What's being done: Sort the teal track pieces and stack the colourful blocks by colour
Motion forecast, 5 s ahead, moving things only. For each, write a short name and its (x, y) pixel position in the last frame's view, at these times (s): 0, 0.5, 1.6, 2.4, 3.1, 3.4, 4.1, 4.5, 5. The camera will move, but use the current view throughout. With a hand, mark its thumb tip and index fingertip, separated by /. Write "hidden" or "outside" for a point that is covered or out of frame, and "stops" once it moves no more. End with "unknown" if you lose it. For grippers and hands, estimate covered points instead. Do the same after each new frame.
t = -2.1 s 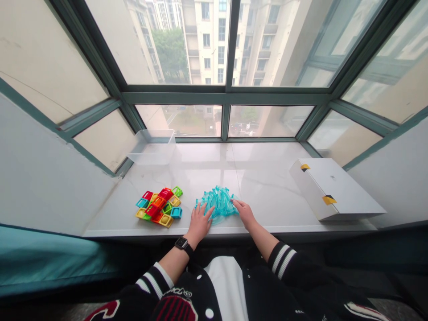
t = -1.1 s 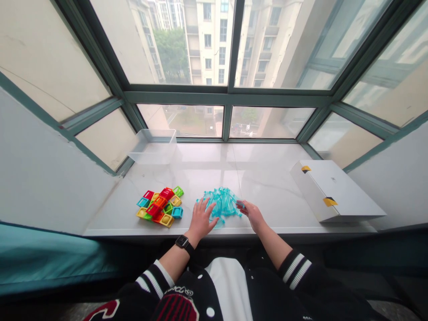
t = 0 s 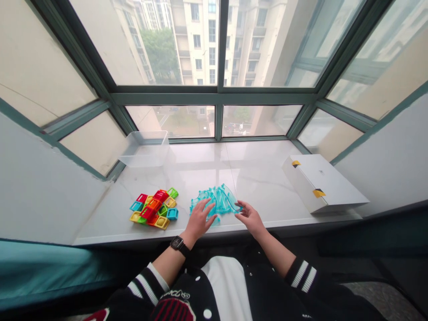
teal wavy track piece: (229, 197) (227, 201) (263, 183) stops
left hand: (215, 214)/(216, 204) (222, 203)/(222, 200) (195, 218)/(193, 207) (197, 217)/(193, 207) (195, 220)/(191, 209) (194, 222)/(191, 211) (202, 221)/(200, 210) (215, 215)/(217, 206) (227, 217)/(230, 207)
right hand: (235, 214)/(237, 202) (229, 218)/(229, 206) (264, 193)/(268, 190) (265, 193)/(269, 191) (264, 193)/(271, 190) (265, 192)/(272, 189) (237, 208)/(241, 202) (239, 209)/(237, 202) (240, 210)/(238, 204)

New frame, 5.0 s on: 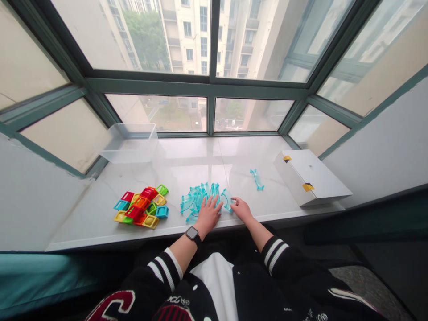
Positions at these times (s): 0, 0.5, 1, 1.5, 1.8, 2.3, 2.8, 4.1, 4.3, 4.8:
teal curved track piece: (227, 201) (228, 198) (225, 197) (227, 195) (226, 195) (234, 191) (248, 184) (244, 180) stops
left hand: (219, 214)/(223, 203) (223, 211)/(223, 201) (223, 206)/(222, 205) (224, 204)/(222, 202) (224, 205)/(223, 203) (224, 204)/(224, 201) (198, 202)/(198, 199) (198, 210)/(197, 209) stops
right hand: (232, 206)/(230, 200) (232, 204)/(231, 199) (226, 211)/(229, 195) (230, 212)/(225, 207) (229, 212)/(224, 207) (237, 207)/(232, 204) (249, 197)/(246, 196) (247, 191)/(243, 186) stops

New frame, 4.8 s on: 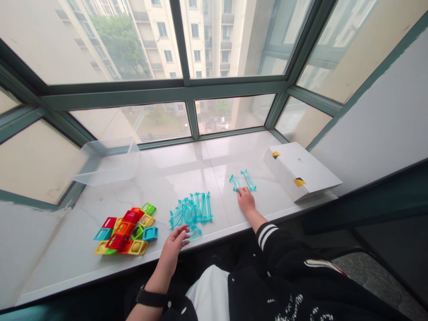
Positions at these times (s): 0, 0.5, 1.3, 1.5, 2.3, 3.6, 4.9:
left hand: (187, 229)/(187, 226) (185, 229)/(186, 226) (168, 229)/(172, 238) (172, 232)/(172, 229) (183, 243)/(189, 228) (187, 238)/(189, 227) (216, 234)/(215, 219)
right hand: (240, 193)/(236, 190) (240, 193)/(236, 190) (237, 207)/(236, 203) (224, 217)/(222, 211) (211, 219)/(205, 215) (216, 214)/(213, 209) (221, 219)/(218, 217)

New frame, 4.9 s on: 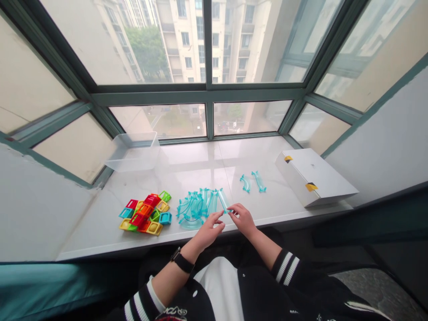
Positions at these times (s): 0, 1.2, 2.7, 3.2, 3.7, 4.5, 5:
teal straight track piece: (223, 201) (230, 184) stops
left hand: (226, 223)/(225, 211) (236, 207)/(230, 194) (237, 203)/(228, 192) stops
right hand: (230, 212)/(227, 210) (239, 202)/(236, 198) stops

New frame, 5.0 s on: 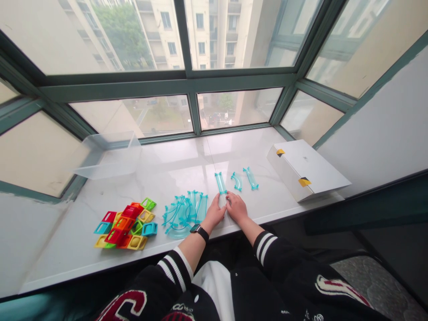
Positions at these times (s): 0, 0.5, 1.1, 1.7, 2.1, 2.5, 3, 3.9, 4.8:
teal straight track piece: (204, 208) (204, 208) (204, 208) (204, 208) (208, 210) (212, 211) (213, 209) (205, 213) (211, 200)
left hand: (227, 206)/(219, 194) (228, 206)/(219, 193) (182, 228)/(184, 219) (182, 241)/(185, 226) (198, 236)/(203, 219) (196, 231)/(201, 217) (193, 227)/(195, 216) (209, 232)/(207, 232) (211, 218)/(211, 211)
right hand: (229, 202)/(225, 198) (229, 202)/(226, 198) (233, 203)/(228, 199) (207, 225)/(204, 217) (211, 224)/(208, 223) (218, 224)/(216, 224) (218, 223)/(218, 220) (212, 228)/(211, 227) (220, 215)/(219, 211)

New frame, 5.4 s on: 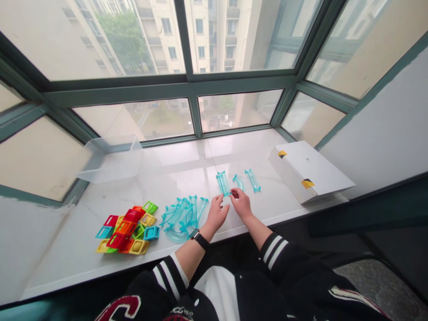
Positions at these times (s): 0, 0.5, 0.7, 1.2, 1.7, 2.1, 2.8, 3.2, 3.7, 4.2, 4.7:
left hand: (227, 205)/(225, 193) (226, 202)/(223, 191) (226, 202)/(222, 192) (226, 205)/(220, 193) (226, 206)/(220, 194) (226, 207)/(221, 194) (227, 207)/(220, 194) (225, 217)/(222, 204) (187, 229)/(183, 217) (191, 230)/(191, 217) (190, 229)/(191, 217)
right hand: (231, 195)/(230, 192) (229, 192)/(228, 190) (229, 193)/(228, 191) (230, 198)/(230, 191) (230, 201)/(228, 192) (230, 201)/(228, 191) (230, 201)/(229, 190) (232, 200)/(231, 190) (228, 210)/(229, 206) (200, 230)/(196, 221) (211, 226)/(211, 220)

